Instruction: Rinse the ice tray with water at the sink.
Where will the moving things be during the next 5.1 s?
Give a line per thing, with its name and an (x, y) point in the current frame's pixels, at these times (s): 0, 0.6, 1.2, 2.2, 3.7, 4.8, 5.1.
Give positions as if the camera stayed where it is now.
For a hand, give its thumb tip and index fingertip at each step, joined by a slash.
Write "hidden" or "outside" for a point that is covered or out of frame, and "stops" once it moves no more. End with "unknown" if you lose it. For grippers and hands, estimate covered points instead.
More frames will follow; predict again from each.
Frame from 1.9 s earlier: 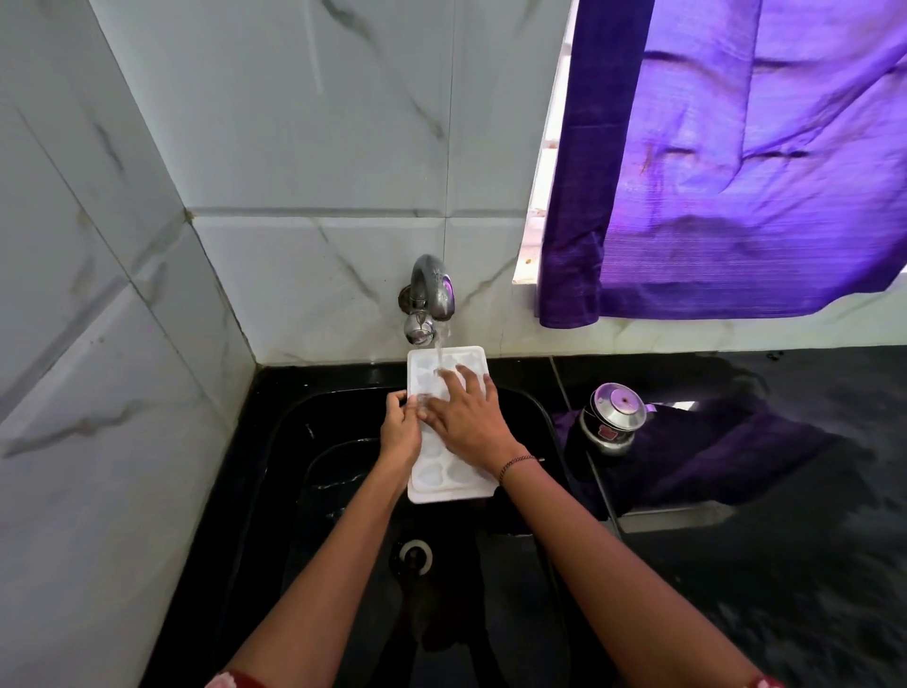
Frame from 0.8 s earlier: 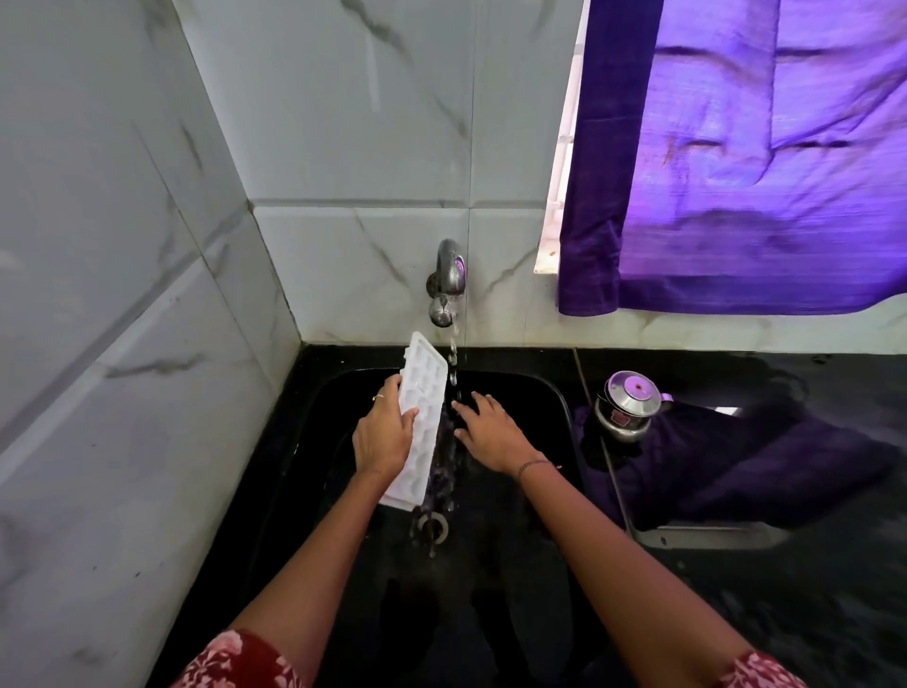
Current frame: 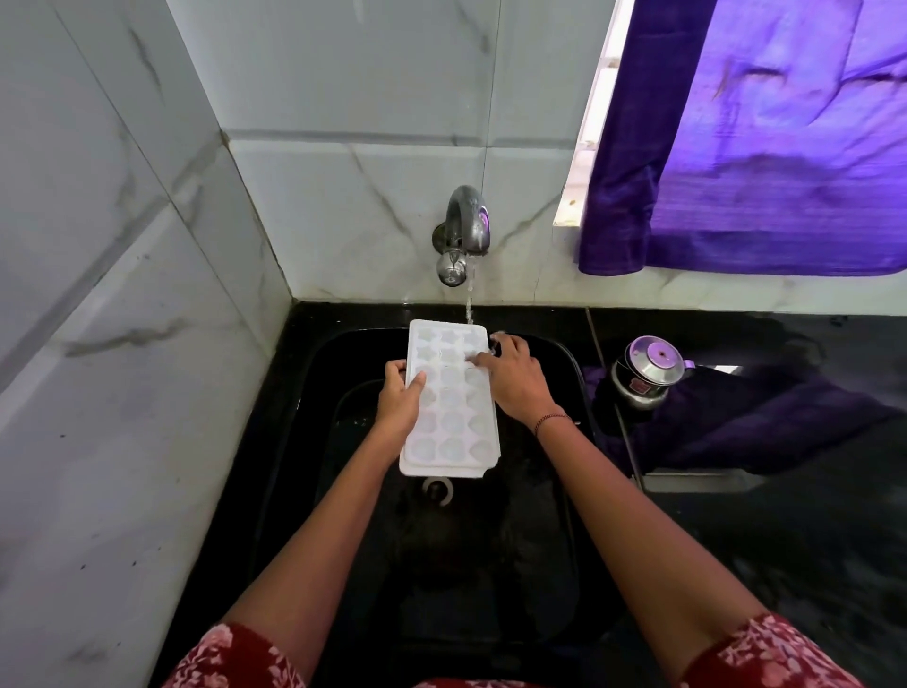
white plastic ice tray: (449, 397) (450, 394) (466, 395) (477, 401) (468, 424) (460, 426) (458, 422)
left hand: (421, 370)/(411, 366) (420, 365)/(411, 363) (434, 367)/(427, 365) (455, 369)/(449, 363) (449, 391)/(442, 382) (437, 395)/(430, 386) (429, 391)/(422, 384)
right hand: (484, 374)/(472, 355) (482, 353)/(477, 343) (471, 354)/(465, 345) (470, 358)/(463, 352) (456, 362)/(457, 354) (462, 368)/(468, 359) (468, 366)/(474, 349)

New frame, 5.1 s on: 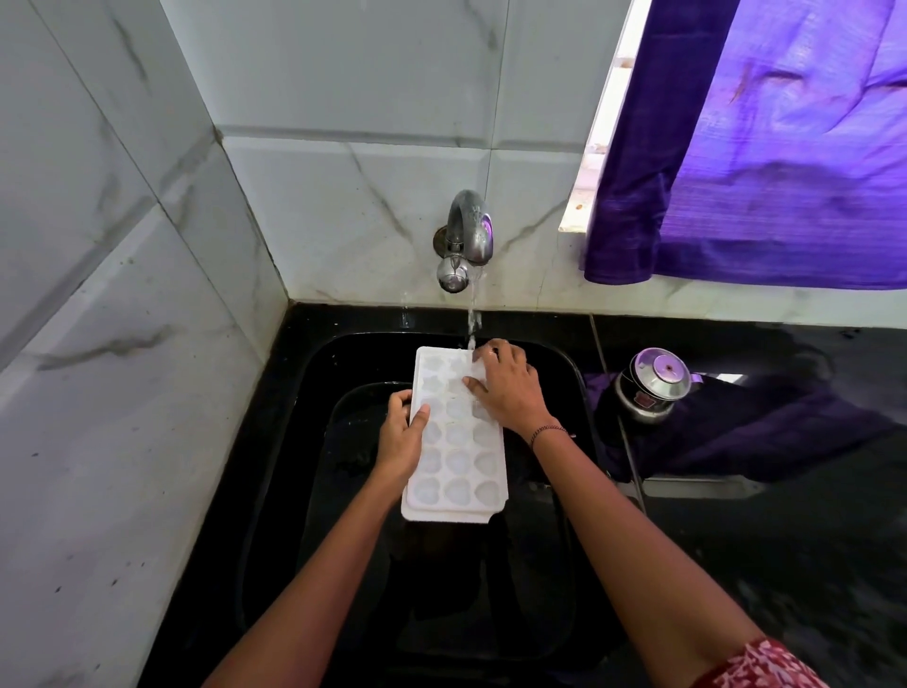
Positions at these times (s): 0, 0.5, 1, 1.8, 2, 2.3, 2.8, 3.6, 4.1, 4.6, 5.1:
white plastic ice tray: (456, 434) (453, 433) (444, 429) (449, 387) (465, 399) (467, 399) (446, 391) (452, 395) (470, 368) stops
left hand: (427, 403)/(419, 394) (421, 403)/(414, 393) (410, 401)/(402, 392) (406, 360)/(406, 352) (422, 369)/(424, 363) (426, 367)/(427, 360) (415, 364)/(424, 370) (467, 330)/(480, 339) (391, 364)/(404, 374) (398, 379)/(407, 370) (389, 376)/(399, 368)
right hand: (467, 376)/(474, 358) (473, 369)/(481, 359) (459, 365)/(469, 350) (429, 423)/(423, 375) (451, 370)/(476, 332) (436, 370)/(437, 332) (447, 432)/(429, 383) (460, 360)/(475, 347) (518, 337)/(516, 332) (461, 341)/(503, 306) (428, 401)/(424, 367)

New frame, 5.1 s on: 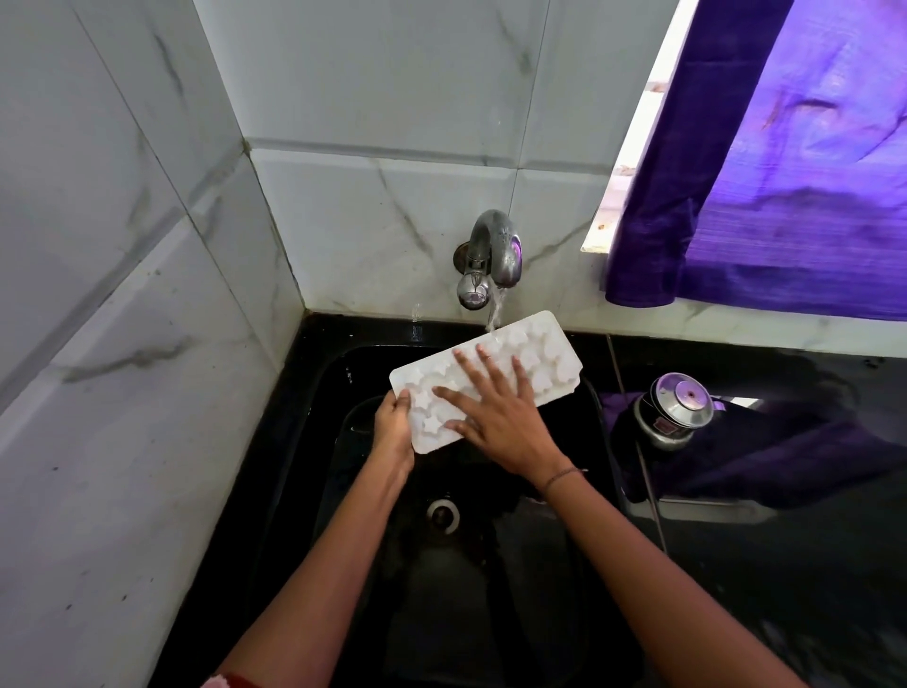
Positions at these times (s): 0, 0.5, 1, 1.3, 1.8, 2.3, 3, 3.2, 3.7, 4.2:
white plastic ice tray: (485, 380) (494, 390) (475, 389) (480, 390) (461, 395) (448, 402) (444, 392) (446, 389) (460, 379) (477, 380)
left hand: (405, 393)/(415, 385) (411, 384)/(421, 378) (393, 393)/(404, 387) (396, 393)/(406, 388) (381, 404)/(391, 399) (368, 411)/(378, 407) (369, 413)/(381, 408) (369, 409)/(381, 403) (385, 399)/(397, 395) (404, 393)/(414, 388)
right hand: (446, 421)/(441, 385) (476, 389)/(482, 378) (480, 383)/(489, 368) (482, 384)/(488, 375) (487, 380)/(497, 367) (495, 375)/(504, 369) (486, 386)/(504, 366) (491, 382)/(505, 362) (517, 407)/(499, 375) (518, 411)/(495, 385)

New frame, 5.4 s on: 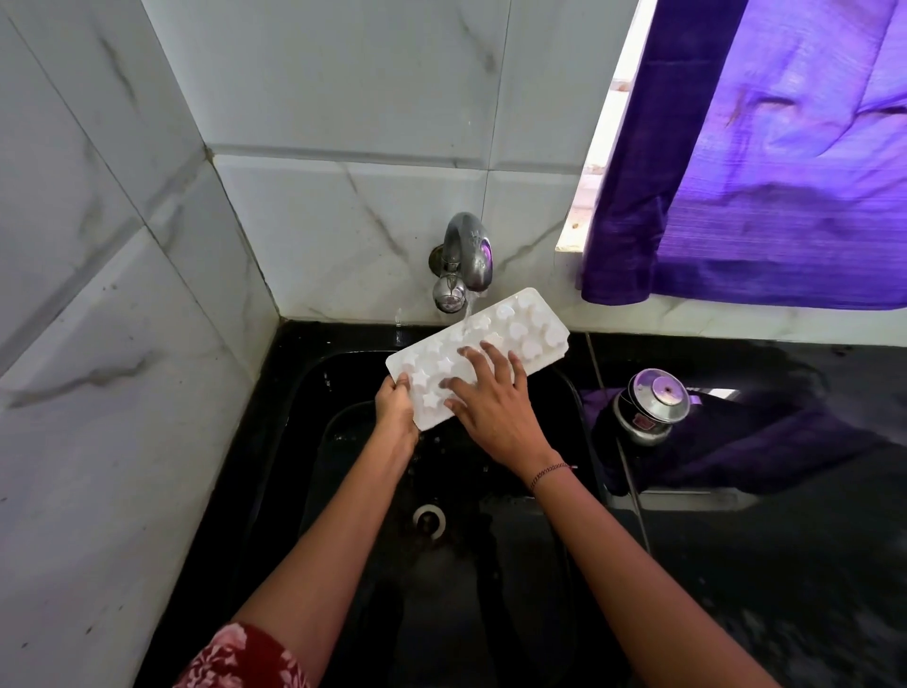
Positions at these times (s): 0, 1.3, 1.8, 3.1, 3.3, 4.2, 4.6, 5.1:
white plastic ice tray: (478, 357) (445, 380) (412, 399) (451, 402) (431, 392) (404, 390) (414, 395) (421, 407)
left hand: (406, 377)/(415, 370) (363, 390)/(375, 386) (315, 393)/(354, 405) (360, 397)/(386, 396) (339, 388)/(359, 385) (313, 398)/(334, 391) (317, 392)/(341, 388) (342, 399)/(348, 398)
right hand: (452, 398)/(452, 387) (438, 369)/(450, 328) (483, 348)/(501, 353) (377, 444)/(368, 399) (422, 428)/(421, 382) (464, 287)/(476, 296) (436, 285)/(439, 292) (509, 402)/(502, 405)

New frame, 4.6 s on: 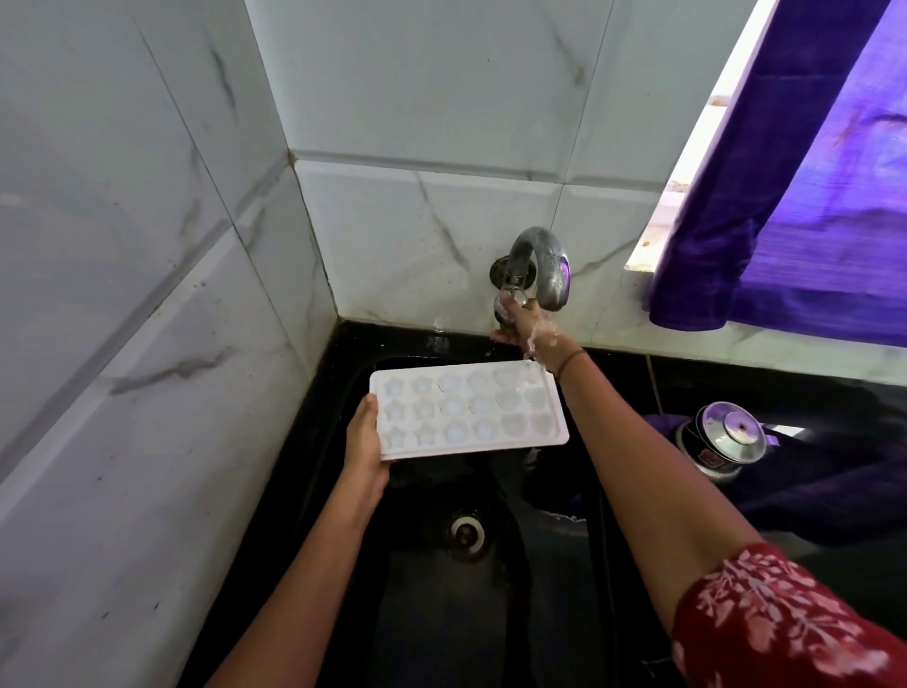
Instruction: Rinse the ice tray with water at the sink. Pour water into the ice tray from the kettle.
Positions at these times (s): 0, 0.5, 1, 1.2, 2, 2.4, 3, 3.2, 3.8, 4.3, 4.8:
white plastic ice tray: (468, 409) (475, 421) (471, 449) (469, 463) (581, 528) (709, 552) (774, 544) stops
small steel kettle: (723, 441) (723, 441) (723, 441) (723, 441) (723, 441) (723, 441) (723, 441) (723, 441) (723, 441) (740, 434) (788, 471)
left hand: (373, 397)/(395, 394) (396, 406)/(402, 405) (395, 453)/(385, 434) (389, 459)/(383, 444) (480, 516)/(477, 499) (599, 547)/(590, 523) (671, 548)/(660, 520) (673, 546)/(661, 516) (707, 415)/(689, 411) (715, 402)/(722, 404) (744, 451)/(733, 432)
right hand: (498, 298)/(499, 305) (565, 424)/(557, 426) (568, 470)/(575, 465) (583, 483)/(577, 482) (682, 555)/(677, 541) (818, 575)/(806, 563) (875, 564)/(864, 554) (862, 561)/(854, 551) (767, 426)/(763, 437) (756, 411)/(774, 434) (813, 432)/(851, 475)

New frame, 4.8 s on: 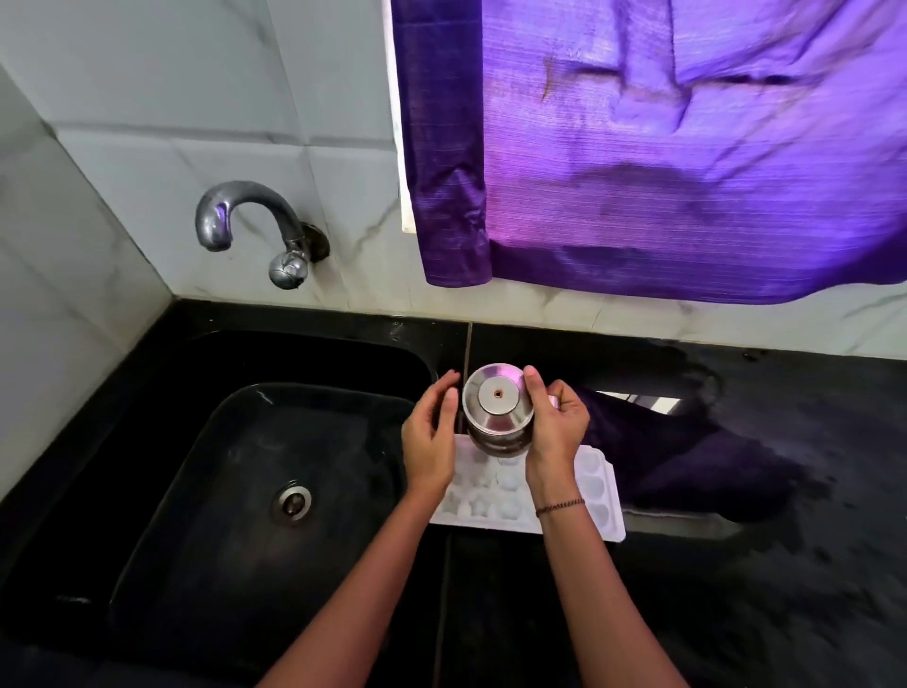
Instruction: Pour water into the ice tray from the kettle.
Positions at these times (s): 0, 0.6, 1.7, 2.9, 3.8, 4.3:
small steel kettle: (499, 409) (508, 426) (504, 425) (533, 438) (539, 431) (561, 437)
left hand: (454, 391)/(458, 375) (434, 474)/(424, 429) stops
right hand: (527, 372)/(548, 409) (524, 384)/(551, 426) (521, 381)/(543, 420) (546, 392)/(568, 434) (564, 387)/(582, 431) (582, 390)/(605, 437)

